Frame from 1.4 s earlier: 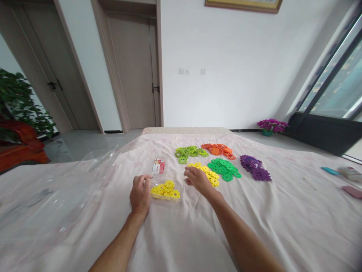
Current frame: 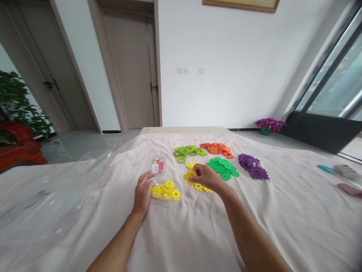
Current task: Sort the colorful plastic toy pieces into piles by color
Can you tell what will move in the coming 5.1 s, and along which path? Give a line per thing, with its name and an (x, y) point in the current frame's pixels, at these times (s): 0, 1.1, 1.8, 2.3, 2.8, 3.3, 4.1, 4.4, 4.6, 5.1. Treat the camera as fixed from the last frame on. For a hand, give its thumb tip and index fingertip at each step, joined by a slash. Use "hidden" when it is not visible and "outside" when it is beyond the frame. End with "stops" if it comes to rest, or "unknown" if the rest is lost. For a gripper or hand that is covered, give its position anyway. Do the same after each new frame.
right hand: (192, 179)/(196, 177) (201, 191)/(198, 184) (213, 195)/(209, 189) (197, 175)/(200, 175) (199, 169)/(196, 165) (201, 170)/(201, 166) (185, 168)/(181, 166) (196, 165)/(193, 162) (193, 168)/(193, 161) (189, 166)/(189, 167)

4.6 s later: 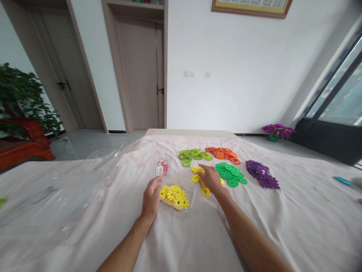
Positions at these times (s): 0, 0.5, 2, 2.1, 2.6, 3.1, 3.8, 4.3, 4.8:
handful of yellow plastic discs: hidden hidden (206, 173) (206, 173) (206, 173) (184, 182) hidden hidden hidden
right hand: (200, 172)/(200, 165) (195, 170)/(195, 172) (205, 175)/(205, 169) (205, 175)/(205, 168) (208, 170)/(208, 170) (188, 170)/(187, 172) (198, 172)/(197, 169) (196, 174)/(197, 173) (201, 166)/(200, 169)

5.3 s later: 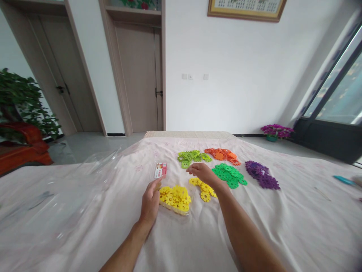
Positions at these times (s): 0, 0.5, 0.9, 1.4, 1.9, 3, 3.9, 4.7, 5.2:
handful of yellow plastic discs: hidden (195, 181) (195, 174) (178, 193) hidden hidden hidden hidden hidden
right hand: (189, 170)/(188, 174) (195, 184)/(195, 178) (195, 175)/(197, 173) (188, 178)/(187, 177) (208, 192)/(202, 182) (205, 179)/(205, 178) (204, 189)/(199, 175) (198, 185)/(196, 182) (185, 175)/(181, 169)

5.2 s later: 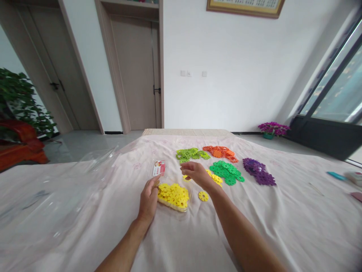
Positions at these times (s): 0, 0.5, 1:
right hand: (183, 173)/(179, 167) (206, 203)/(200, 192) (189, 180)/(187, 174)

